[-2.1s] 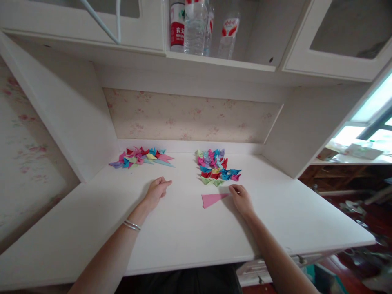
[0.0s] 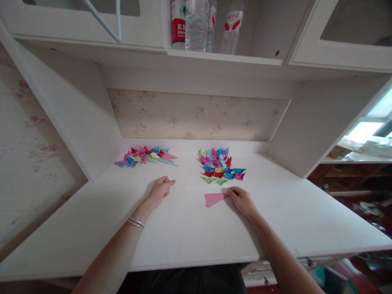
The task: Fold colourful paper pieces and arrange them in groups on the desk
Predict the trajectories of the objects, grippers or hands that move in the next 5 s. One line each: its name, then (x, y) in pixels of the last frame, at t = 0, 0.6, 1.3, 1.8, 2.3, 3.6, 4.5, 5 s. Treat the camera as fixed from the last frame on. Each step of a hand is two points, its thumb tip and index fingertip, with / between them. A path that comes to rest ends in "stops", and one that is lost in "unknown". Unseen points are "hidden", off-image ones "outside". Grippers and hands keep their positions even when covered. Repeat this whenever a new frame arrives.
light blue folded paper plane: (165, 162) (165, 162) (165, 162) (165, 162) (164, 161) (180, 184) (219, 192) (225, 197)
left hand: (176, 181)/(166, 185) (176, 181)/(166, 185) (176, 181)/(165, 185) (177, 183)/(169, 187) (183, 169)/(184, 167) (174, 182)/(177, 176) (214, 191)/(210, 194) (217, 194)/(214, 197)
right hand: (230, 190)/(227, 192) (229, 190)/(227, 192) (229, 190)/(227, 192) (229, 190)/(226, 193) (229, 190)/(226, 193) (230, 188)/(227, 191) (247, 181)/(242, 183) (247, 181)/(241, 182)

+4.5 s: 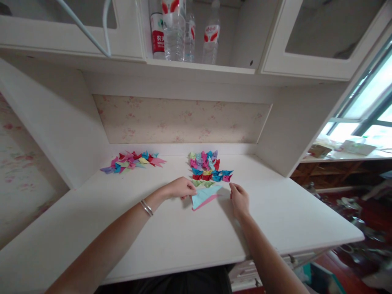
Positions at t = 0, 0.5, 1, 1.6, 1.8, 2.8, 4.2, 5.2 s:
light blue folded paper plane: (203, 195) (210, 199) (209, 200) (207, 200) (209, 198) stops
light green origami boat: (143, 161) (143, 161) (143, 161) (143, 161) (143, 161) (143, 161) (140, 158) (169, 193)
left hand: (197, 194)/(194, 197) (202, 197)/(200, 200) (202, 199)/(199, 196) (168, 189)/(163, 195) (167, 193)/(162, 198) (164, 190)/(158, 196) (164, 189)/(158, 195) (165, 195)/(169, 190)
right hand: (231, 183)/(227, 185) (230, 182)/(226, 184) (226, 184)/(223, 184) (223, 186)/(221, 188) (222, 187)/(221, 188) (148, 166)/(148, 165) (145, 161)/(142, 163) (176, 195)/(177, 196)

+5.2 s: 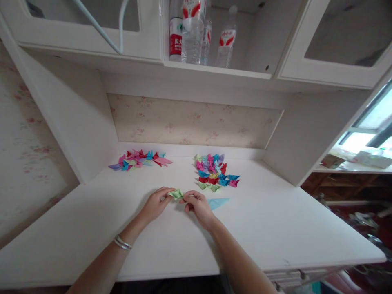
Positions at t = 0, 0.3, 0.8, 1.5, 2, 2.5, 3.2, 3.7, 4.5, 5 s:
light green origami boat: (176, 194) (178, 197) (180, 197) (179, 198) (178, 201) (178, 202) (178, 203) (177, 203) (186, 186) (231, 188)
left hand: (172, 196)/(177, 192) (174, 198)/(174, 205) (173, 195)/(174, 195) (172, 194)/(173, 198) (171, 196)/(172, 200) (172, 197)/(172, 202) (171, 199)/(172, 203) (171, 199)/(173, 203) (165, 184)/(169, 191) (169, 192)/(171, 196)
right hand: (184, 198)/(185, 198) (186, 194)/(186, 196) (188, 192)/(187, 196) (187, 194)/(186, 197) (185, 197)/(186, 198) (185, 199)/(185, 200) (185, 201)/(185, 202) (185, 201)/(184, 203) (194, 185)/(193, 187) (239, 186)/(236, 188)

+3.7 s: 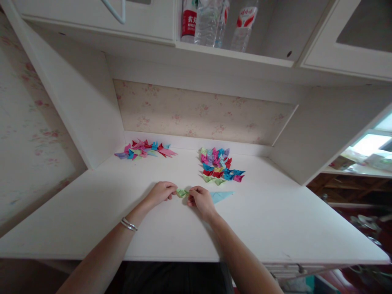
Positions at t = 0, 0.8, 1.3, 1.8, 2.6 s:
light green origami boat: (182, 193) (192, 177) (236, 182) (232, 184) (232, 183)
left hand: (176, 188)/(178, 192) (171, 174)/(174, 181) (175, 182)/(176, 186) stops
right hand: (190, 192)/(189, 193) (200, 177)/(199, 178) (245, 180)/(242, 182) (241, 182)/(237, 184) (242, 182)/(239, 180)

